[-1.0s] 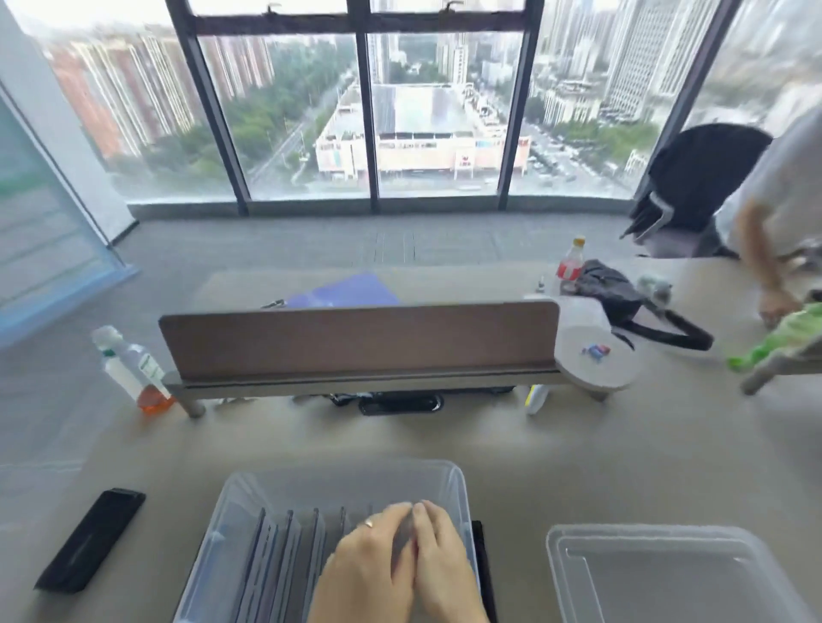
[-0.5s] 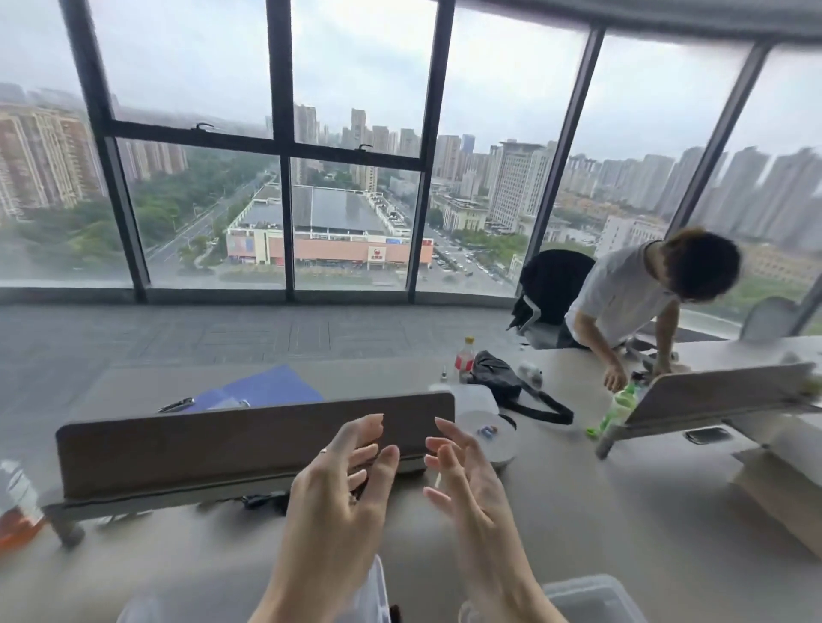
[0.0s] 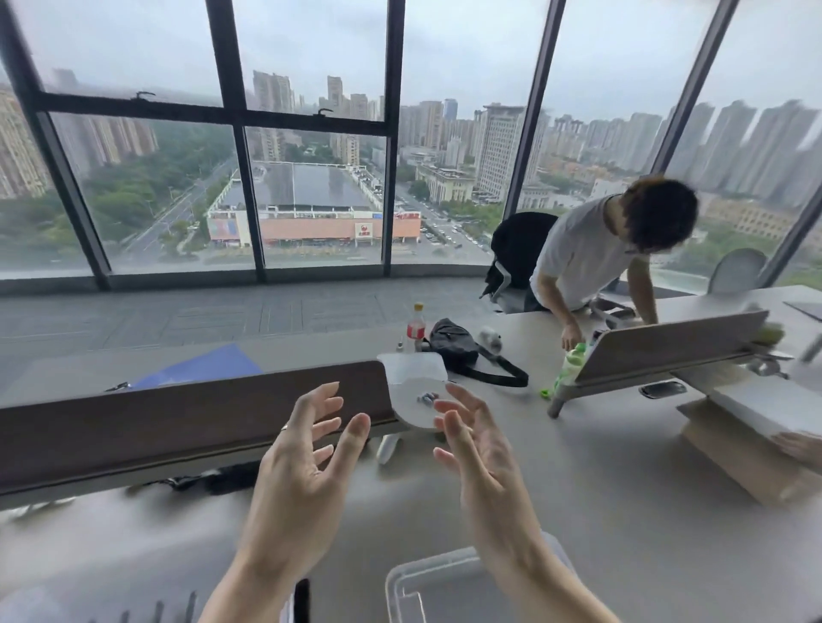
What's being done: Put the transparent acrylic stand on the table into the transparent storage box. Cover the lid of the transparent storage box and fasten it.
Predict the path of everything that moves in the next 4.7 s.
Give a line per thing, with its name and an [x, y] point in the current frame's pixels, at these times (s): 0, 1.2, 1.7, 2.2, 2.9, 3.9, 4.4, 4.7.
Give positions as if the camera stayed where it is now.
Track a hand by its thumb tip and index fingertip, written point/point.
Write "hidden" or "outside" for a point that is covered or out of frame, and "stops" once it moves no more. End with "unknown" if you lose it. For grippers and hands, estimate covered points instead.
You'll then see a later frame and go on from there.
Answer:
transparent plastic box lid: [473, 596] outside [491, 525] [497, 368] [261, 427] [42, 496] [56, 592] outside
left hand: [360, 421]/[345, 377] outside [362, 534]/[362, 521] [320, 383]/[313, 364] [13, 447]/[15, 424] outside outside outside
right hand: [450, 415]/[441, 384] [566, 592]/[585, 574] [585, 490]/[578, 478] [596, 331]/[591, 315] [419, 364]/[418, 355] [263, 464]/[246, 446] [252, 517]/[270, 500] [250, 566]/[260, 548]

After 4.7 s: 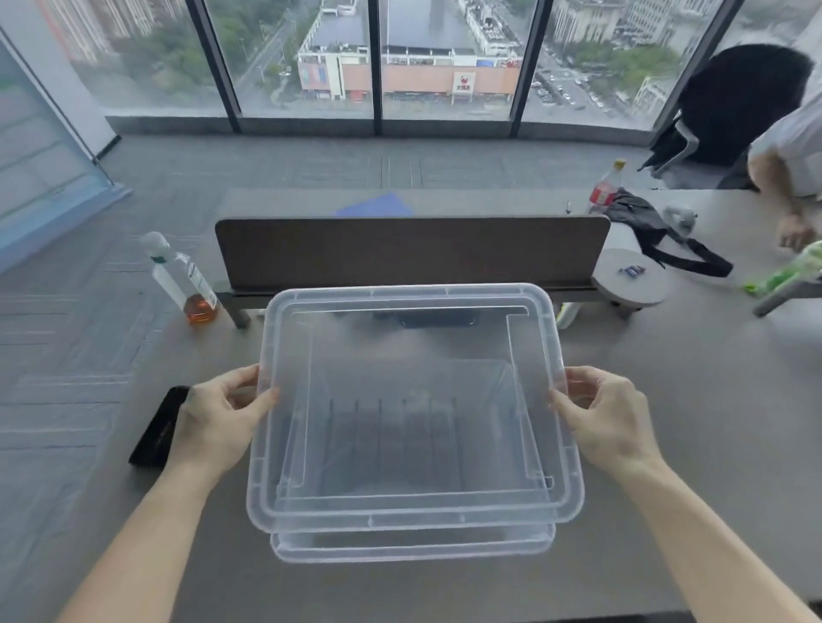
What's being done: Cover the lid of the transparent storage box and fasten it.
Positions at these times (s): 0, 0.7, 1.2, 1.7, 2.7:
transparent plastic box lid: [412, 402] [411, 449] stops
black box latch: hidden hidden [543, 460] [534, 438] [528, 433]
left hand: [280, 390]/[268, 366] [297, 436]/[291, 422] [306, 432]/[283, 443] [295, 423]/[296, 454] [398, 429]/[378, 383]
right hand: [550, 388]/[552, 375] [524, 440]/[527, 430] [518, 441]/[530, 450] [531, 437]/[519, 442] [425, 431]/[436, 391]

